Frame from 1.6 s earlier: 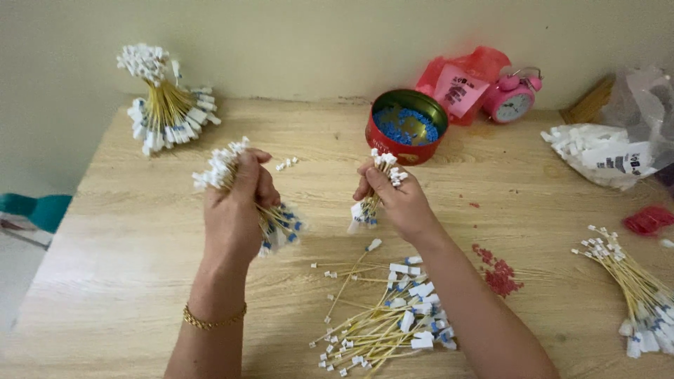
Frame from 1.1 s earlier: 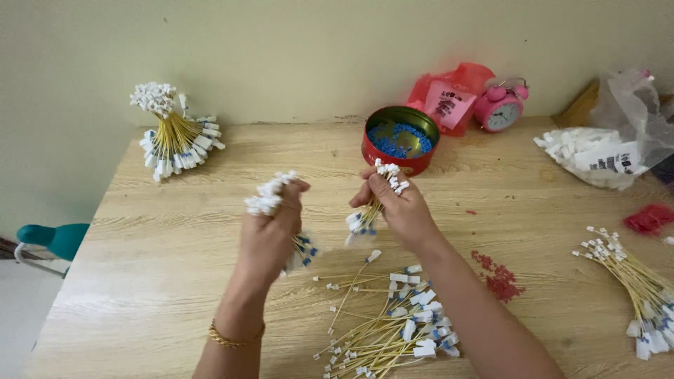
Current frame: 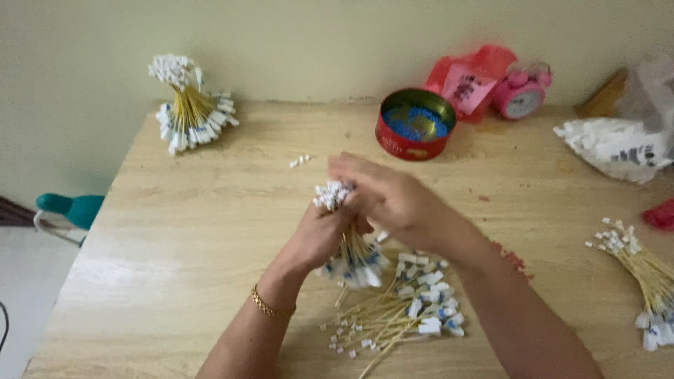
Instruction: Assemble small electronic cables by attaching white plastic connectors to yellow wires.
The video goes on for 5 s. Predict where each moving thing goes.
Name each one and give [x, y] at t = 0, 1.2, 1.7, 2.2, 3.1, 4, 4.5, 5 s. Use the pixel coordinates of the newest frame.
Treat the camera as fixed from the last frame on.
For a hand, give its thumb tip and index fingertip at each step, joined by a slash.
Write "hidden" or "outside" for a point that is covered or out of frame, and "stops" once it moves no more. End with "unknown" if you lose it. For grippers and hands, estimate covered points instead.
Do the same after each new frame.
large bundle of yellow cables with white connectors: [345, 232] [253, 183] [272, 190] [332, 208] [352, 218] [301, 192] [311, 199] [311, 203]
thin bunch of yellow cables: hidden [408, 176] [407, 185] [390, 184] hidden hidden hidden hidden
small bunch of yellow cables: [398, 303] [398, 303] [398, 303] [398, 303] [398, 303] [392, 290] [439, 181] [405, 202]
left hand: [356, 195]/[369, 208] [249, 147]/[266, 150] [264, 150]/[280, 155] [351, 181]/[362, 171] [364, 192]/[376, 192] [305, 157]/[322, 162] [314, 159]/[328, 167] [317, 163]/[332, 171]
right hand: [348, 195]/[333, 172] [402, 182]/[392, 176] [407, 168]/[396, 172] [390, 167]/[373, 170] [355, 195]/[350, 151] [388, 302]/[392, 301] [436, 177]/[423, 178] [405, 192]/[395, 188]

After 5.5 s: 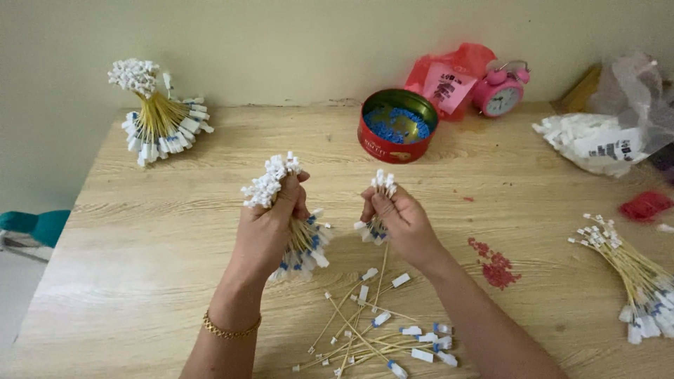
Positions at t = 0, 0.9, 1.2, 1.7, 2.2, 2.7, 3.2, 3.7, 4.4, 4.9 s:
large bundle of yellow cables with white connectors: [289, 216] [333, 230] [324, 241] [216, 211] [202, 213] [202, 213] [221, 216] [229, 218] [248, 220] [251, 220]
single yellow cable with white connectors: hidden [266, 218] [266, 218] [266, 218] [290, 234] [336, 211] [380, 243] hidden hidden hidden
loose bunch of yellow cables: [369, 326] [369, 326] [369, 326] [369, 326] [369, 326] [369, 326] [369, 326] [369, 326] [369, 326] [342, 296]
left hand: [295, 177]/[307, 181] [345, 199]/[352, 202] [326, 205]/[341, 215] [206, 170]/[222, 170] [192, 178]/[209, 176] [190, 176]/[204, 173] [219, 175]/[229, 185] [226, 172]/[237, 180] [260, 181]/[273, 188] [263, 183]/[274, 185]
right hand: [376, 198]/[363, 197] [344, 217]/[340, 211] [353, 189]/[354, 148] [338, 183]/[332, 179] [306, 231]/[305, 228] [322, 220]/[332, 218] [377, 315]/[365, 268] [386, 281]/[389, 272] [383, 256]/[383, 254] [328, 315]/[343, 294]

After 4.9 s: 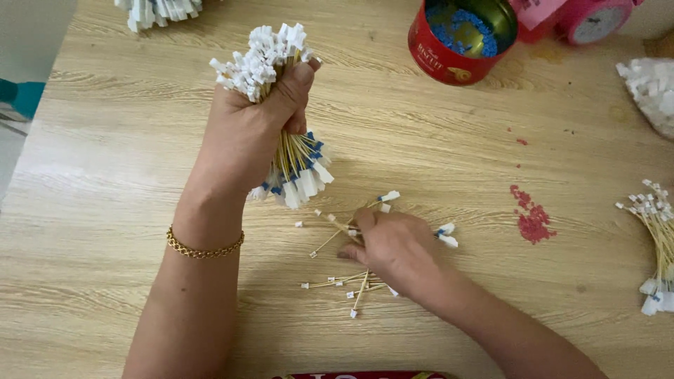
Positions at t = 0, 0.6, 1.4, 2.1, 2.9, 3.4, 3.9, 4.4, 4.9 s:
large bundle of yellow cables with white connectors: [282, 118] [278, 117] [280, 115] [278, 124] [310, 126] [395, 150] [389, 147] [368, 152] [332, 116]
loose bunch of yellow cables: [377, 232] [367, 218] [383, 236] [491, 103] [435, 143] [452, 138] hidden hidden hidden
left hand: [307, 66]/[319, 75] [307, 66]/[313, 91] [306, 62]/[320, 75] [302, 70]/[313, 85] [340, 80]/[350, 90] [425, 144]/[427, 120] [414, 125]/[417, 111] [383, 116]/[388, 128] [327, 61]/[342, 67]
right hand: [348, 246]/[366, 227] [346, 227]/[350, 216] [368, 257]/[378, 250] [473, 101]/[460, 91] [426, 113]/[409, 116] [434, 100]/[409, 62] [424, 106]/[411, 62] [408, 104]/[390, 54] [379, 188]/[381, 155]

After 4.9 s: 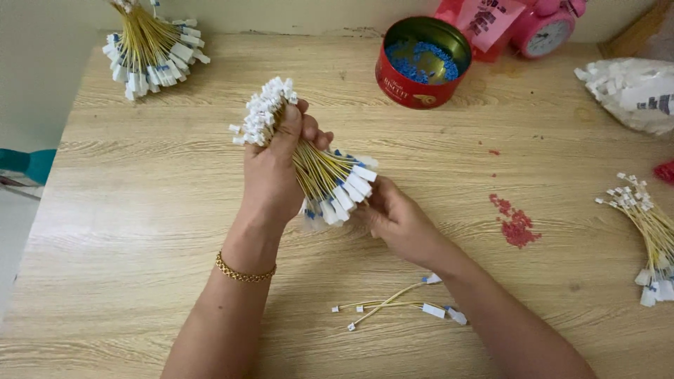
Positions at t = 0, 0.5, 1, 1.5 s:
large bundle of yellow cables with white connectors: [301, 152] [235, 158] [270, 155] [286, 152]
few yellow cables with white connectors: [396, 302] [396, 302] [395, 291] [474, 142]
left hand: [289, 108]/[304, 110] [225, 115]/[242, 136] [276, 104]/[287, 130] [286, 103]/[301, 108]
right hand: [357, 208]/[356, 178] [437, 212]/[433, 212] [397, 297]/[404, 288] [452, 150]/[443, 140]

